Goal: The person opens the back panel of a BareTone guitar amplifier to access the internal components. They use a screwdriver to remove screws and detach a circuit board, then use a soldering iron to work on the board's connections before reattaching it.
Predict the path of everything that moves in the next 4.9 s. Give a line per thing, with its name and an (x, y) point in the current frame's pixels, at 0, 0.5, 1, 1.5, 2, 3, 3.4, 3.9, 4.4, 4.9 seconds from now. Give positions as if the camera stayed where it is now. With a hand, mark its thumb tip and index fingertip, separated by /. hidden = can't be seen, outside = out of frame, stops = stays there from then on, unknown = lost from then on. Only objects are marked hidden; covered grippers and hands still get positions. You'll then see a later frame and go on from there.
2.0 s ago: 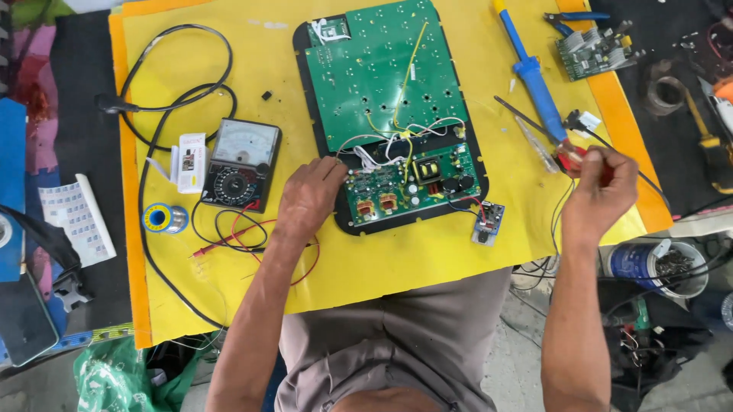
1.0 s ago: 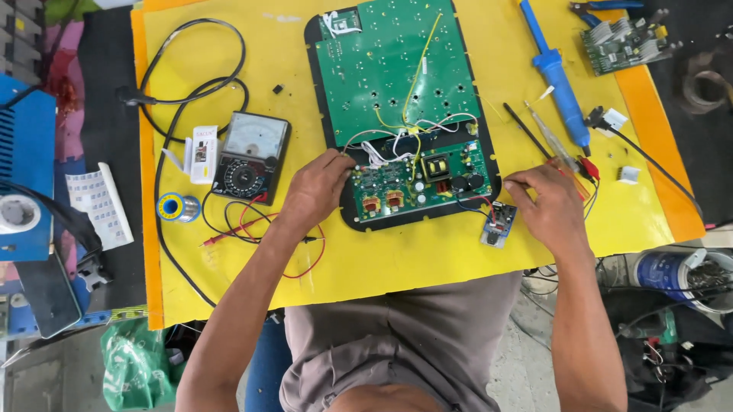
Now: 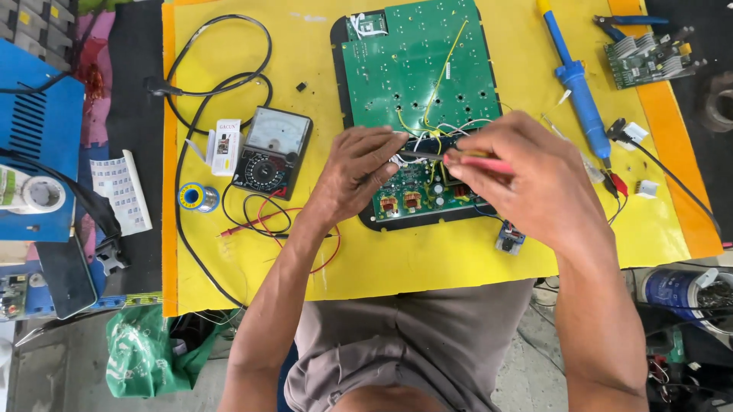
red-handled screwdriver: (458, 159) (381, 125) (373, 126) hidden hidden hidden hidden (545, 97) (570, 156) (574, 161)
left hand: (394, 164)/(402, 136) (379, 170)/(380, 151) (376, 170)/(378, 155) (374, 164)/(383, 164) (377, 164)/(373, 157) (363, 173)/(367, 163) (370, 172)/(373, 161) (368, 169)/(370, 168) (354, 173)/(369, 173) (369, 173)/(373, 167)
right hand: (455, 171)/(466, 146) (365, 131)/(371, 85) (356, 138)/(367, 104) (330, 166)/(367, 111) (356, 155)/(380, 142) (363, 157)/(389, 146) (376, 152)/(371, 138) (578, 106)/(580, 98) (577, 185)/(587, 182) (539, 191)/(538, 188)

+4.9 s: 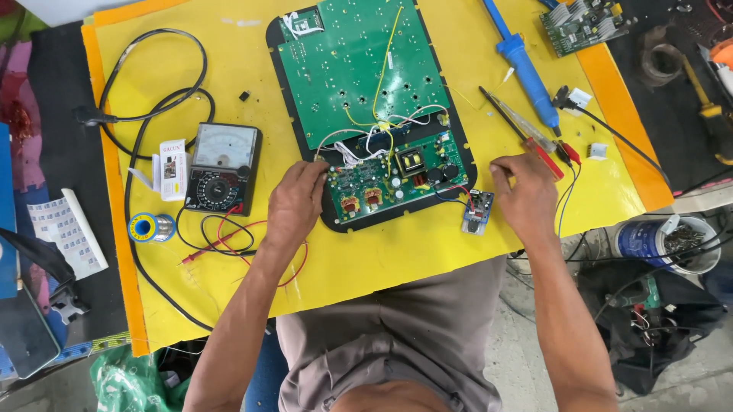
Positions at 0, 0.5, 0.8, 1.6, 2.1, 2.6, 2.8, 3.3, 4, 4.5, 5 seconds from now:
small rectangular green circuit board: (397, 176) (397, 176) (397, 176) (396, 175) (394, 175) (391, 178) (392, 168) (390, 160) (390, 151) stops
tiny blue wired module: (476, 212) (476, 212) (476, 212) (476, 212) (476, 212) (466, 208) stops
left hand: (322, 175)/(326, 169) (321, 172)/(326, 166) (322, 173)/(326, 167) (319, 171)/(325, 167) (314, 170)/(322, 165) (309, 172)/(317, 168) (308, 173)/(317, 170) (308, 168)/(315, 165) (310, 158)/(317, 160) stops
right hand: (493, 169)/(492, 166) (479, 176)/(477, 175) (467, 174)/(468, 173) (462, 193)/(469, 177) (465, 189)/(474, 174) (469, 178)/(474, 175) (472, 170)/(476, 170) (474, 152)/(473, 157) (470, 145)/(468, 148) (471, 147)/(468, 143) (471, 142)/(465, 142)

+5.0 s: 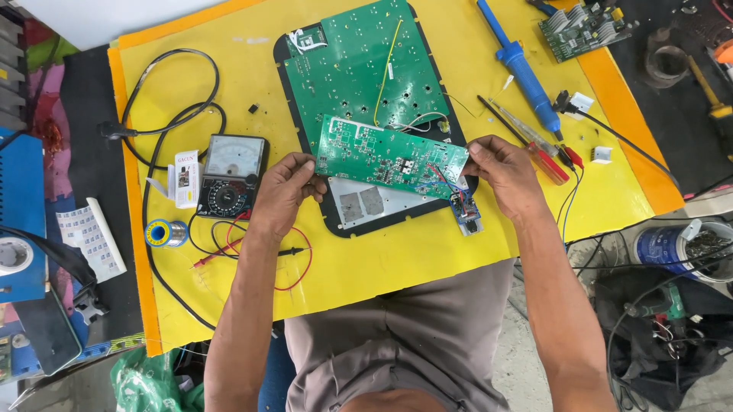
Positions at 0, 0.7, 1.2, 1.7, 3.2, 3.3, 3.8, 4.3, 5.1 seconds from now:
black power plug with cord: hidden hidden hidden hidden (727, 261) (713, 240) (468, 135) (452, 133) (447, 133)
left hand: (311, 166)/(318, 164) (313, 172)/(319, 165) (316, 171)/(321, 165) (315, 171)/(319, 164) (316, 168)/(318, 165) (316, 169)/(318, 164) (313, 168)/(315, 145) stops
right hand: (470, 147)/(464, 147) (472, 147)/(463, 148) (470, 147)/(469, 153) (519, 168)/(519, 160) (726, 266)/(718, 258) (712, 254)/(704, 241) (467, 151)/(458, 132) (452, 143)/(442, 131) (448, 146)/(441, 137)

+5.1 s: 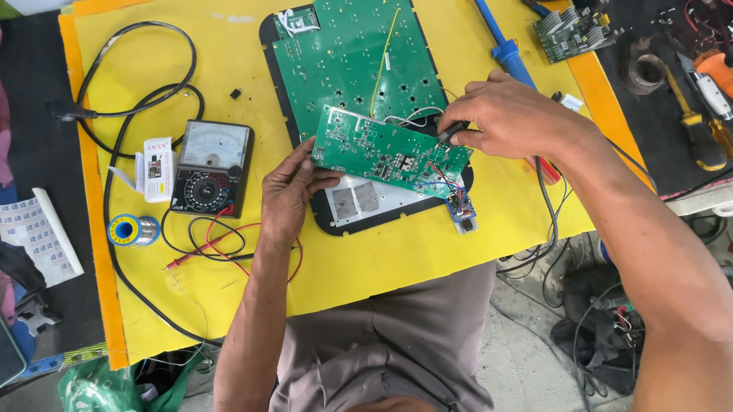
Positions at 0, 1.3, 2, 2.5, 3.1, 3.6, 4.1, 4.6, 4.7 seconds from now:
right hand: (454, 144)/(445, 135) (446, 136)/(436, 141) (448, 141)/(437, 143) (449, 138)/(432, 138) stops

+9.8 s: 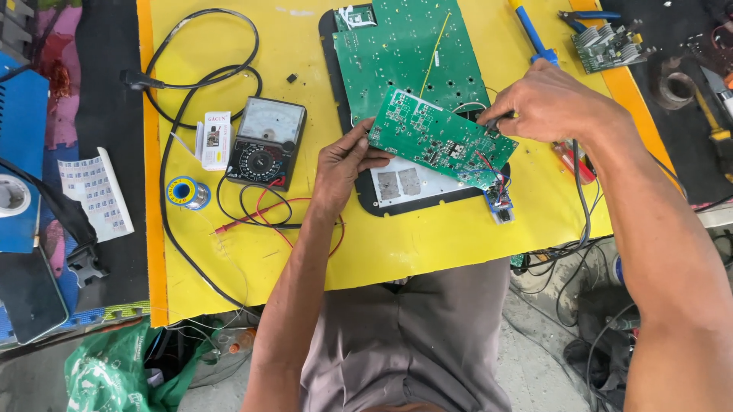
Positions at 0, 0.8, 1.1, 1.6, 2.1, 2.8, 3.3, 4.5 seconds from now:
tiny blue wired module: (499, 201) (499, 202) (499, 201) (503, 200) (517, 201) (510, 199) (502, 192) (502, 192)
black power plug with cord: (496, 121) (495, 122) (493, 123) (670, 137) (536, 305) hidden hidden hidden
orange-handled soldering iron: outside outside outside outside outside (641, 159) (555, 218) (525, 224)
left hand: (369, 142)/(372, 119) (369, 142)/(372, 119) (368, 143)/(372, 121) (357, 146)/(359, 134) (465, 177)/(463, 199) (485, 170)/(488, 191) (458, 192)/(459, 194) (453, 195)/(458, 192)
right hand: (496, 121)/(482, 126) (497, 121)/(483, 126) (497, 128)/(482, 127) (648, 142)/(662, 114) (567, 298)/(560, 288) outside (557, 230)/(567, 218) (514, 222)/(521, 214)

